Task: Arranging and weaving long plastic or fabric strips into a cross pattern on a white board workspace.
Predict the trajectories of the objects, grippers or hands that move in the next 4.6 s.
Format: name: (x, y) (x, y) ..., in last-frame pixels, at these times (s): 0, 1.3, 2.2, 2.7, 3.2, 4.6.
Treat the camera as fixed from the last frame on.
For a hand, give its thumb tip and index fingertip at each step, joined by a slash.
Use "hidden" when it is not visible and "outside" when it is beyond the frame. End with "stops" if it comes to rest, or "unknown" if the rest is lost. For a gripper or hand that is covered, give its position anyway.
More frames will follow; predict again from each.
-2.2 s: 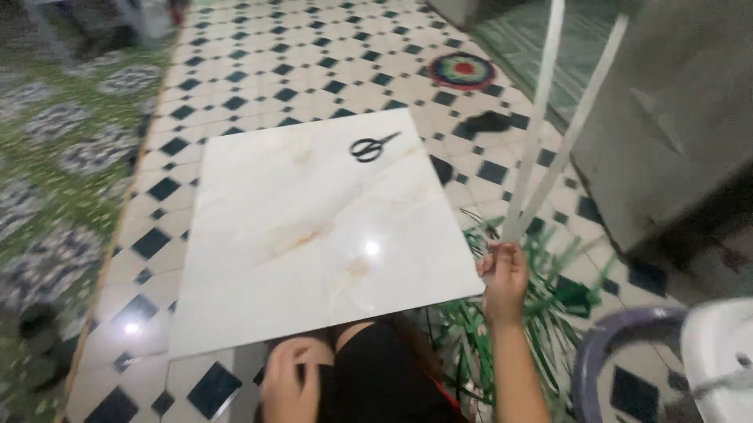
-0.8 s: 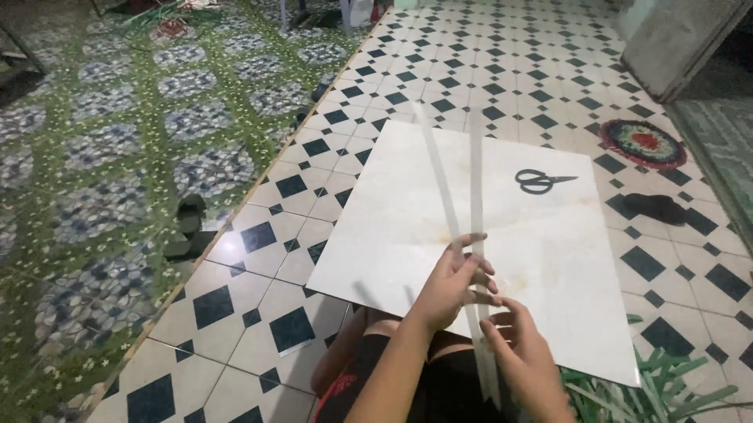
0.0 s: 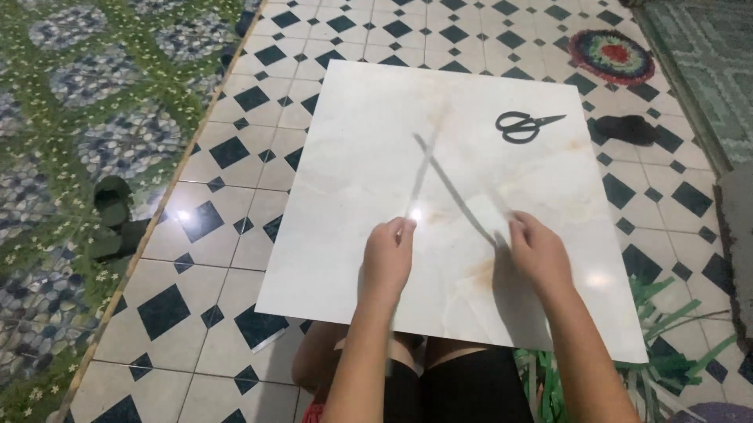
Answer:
white plastic strip: (504, 209) (451, 180) (461, 184) stops
white plastic strip: (411, 214) (407, 230) (396, 222) stops
left hand: (408, 224)/(412, 229) (406, 215)/(400, 188) (405, 202)/(401, 180) (399, 204)/(399, 180) stops
right hand: (510, 222)/(511, 217) (484, 202)/(471, 186) (484, 198)/(481, 184) (484, 195)/(482, 182) (496, 207)/(502, 187) (508, 350)/(519, 348)

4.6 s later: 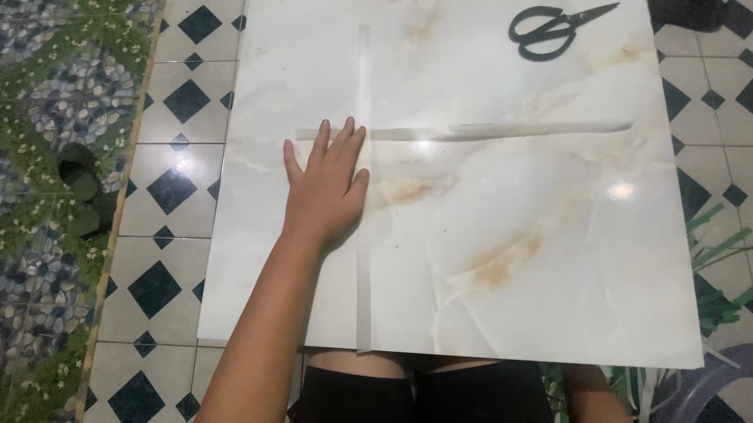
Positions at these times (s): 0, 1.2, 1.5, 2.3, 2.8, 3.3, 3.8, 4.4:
green plastic strip: hidden hidden (698, 328) (436, 243) (439, 247) (445, 266) (479, 275) (443, 286)
right hand: (522, 302)/(533, 297) outside (681, 354)/(678, 297) (432, 259)/(443, 242) (424, 275)/(441, 275) (440, 286)/(441, 262) (469, 284)/(470, 261) (415, 311)/(453, 280)

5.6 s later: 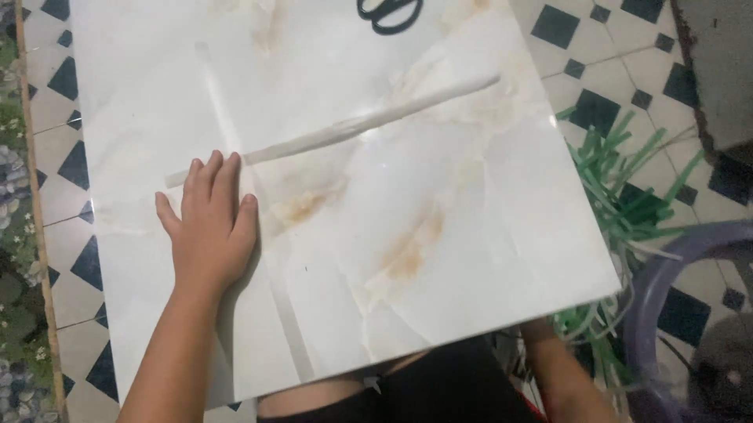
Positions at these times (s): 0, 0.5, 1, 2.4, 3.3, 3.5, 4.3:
beige plastic strip: hidden hidden outside (440, 317) (401, 352) (365, 331) (303, 284)
left hand: (250, 198)/(236, 159) (253, 199)/(239, 162) (248, 215)/(238, 172) (239, 219)/(233, 176) (242, 216)/(234, 173) stops
right hand: (529, 293)/(532, 289) (541, 302)/(546, 313) outside (495, 404)/(483, 329) outside/(475, 397) outside/(428, 376) (339, 384)/(341, 332)

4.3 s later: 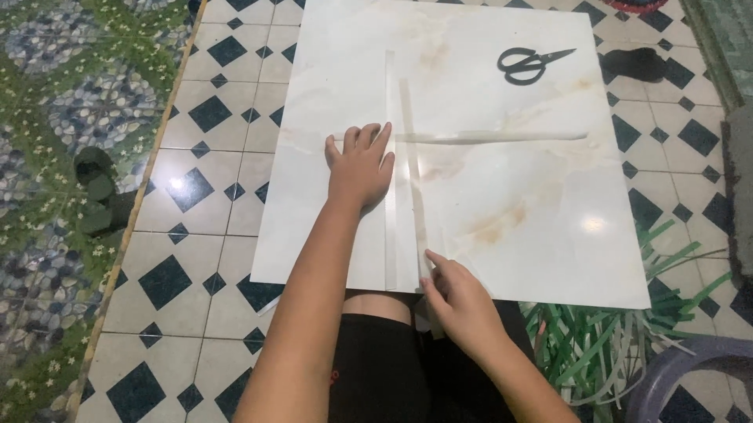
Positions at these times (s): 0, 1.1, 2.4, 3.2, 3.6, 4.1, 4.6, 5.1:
beige plastic strip: (419, 206) (412, 179) (402, 177) (401, 175) (399, 175) stops
left hand: (387, 154)/(388, 127) (392, 154)/(391, 129) (390, 153)/(389, 126) (391, 151)/(391, 123) (392, 150)/(394, 124) (408, 154)/(397, 125) stops
right hand: (424, 280)/(427, 253) (414, 243)/(410, 221) (403, 240)/(399, 217) (404, 236)/(400, 213) (417, 239)/(401, 211) (430, 246)/(401, 229) (573, 339)/(557, 340) (518, 336)/(520, 328)

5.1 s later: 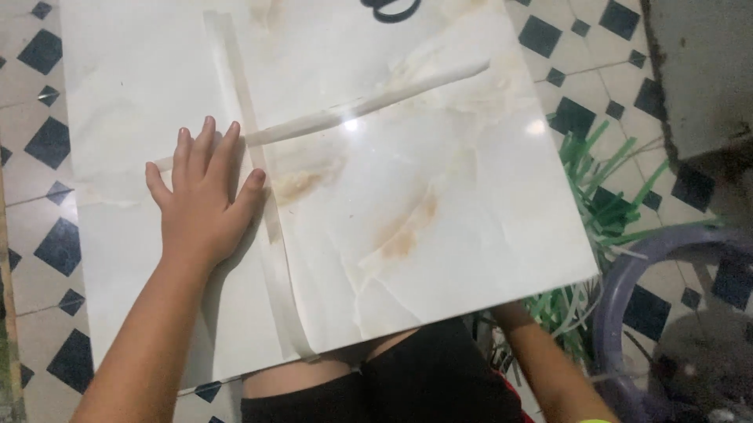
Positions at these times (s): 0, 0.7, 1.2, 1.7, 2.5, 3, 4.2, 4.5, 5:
translucent white plastic strip: hidden (702, 278) (744, 343) hidden (607, 314) (419, 236) (307, 192) (308, 190) (294, 194)
left hand: (260, 169)/(235, 130) (254, 171)/(231, 124) (248, 171)/(224, 130) (241, 174)/(224, 131) (228, 184)/(219, 135) (225, 191)/(223, 135) (282, 195)/(281, 153) (259, 182)/(260, 138) (268, 194)/(264, 144)
right hand: (480, 285)/(481, 274) (739, 278)/(715, 269) unknown

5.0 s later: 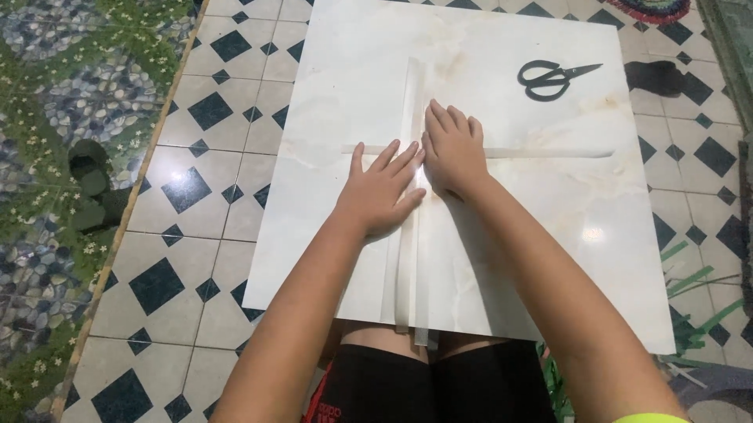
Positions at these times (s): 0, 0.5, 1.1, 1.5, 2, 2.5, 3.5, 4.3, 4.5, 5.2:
translucent white plastic strip: hidden hidden hidden hidden hidden hidden (579, 385) (700, 417) (600, 277) (576, 238)
right hand: (425, 134)/(428, 114) (422, 133)/(427, 113) (429, 126)/(430, 105) (470, 195)/(484, 158) (600, 387)/(633, 365) (541, 360)/(553, 343) (576, 379)/(568, 385) outside (671, 383)/(653, 351) (597, 257)/(591, 214)

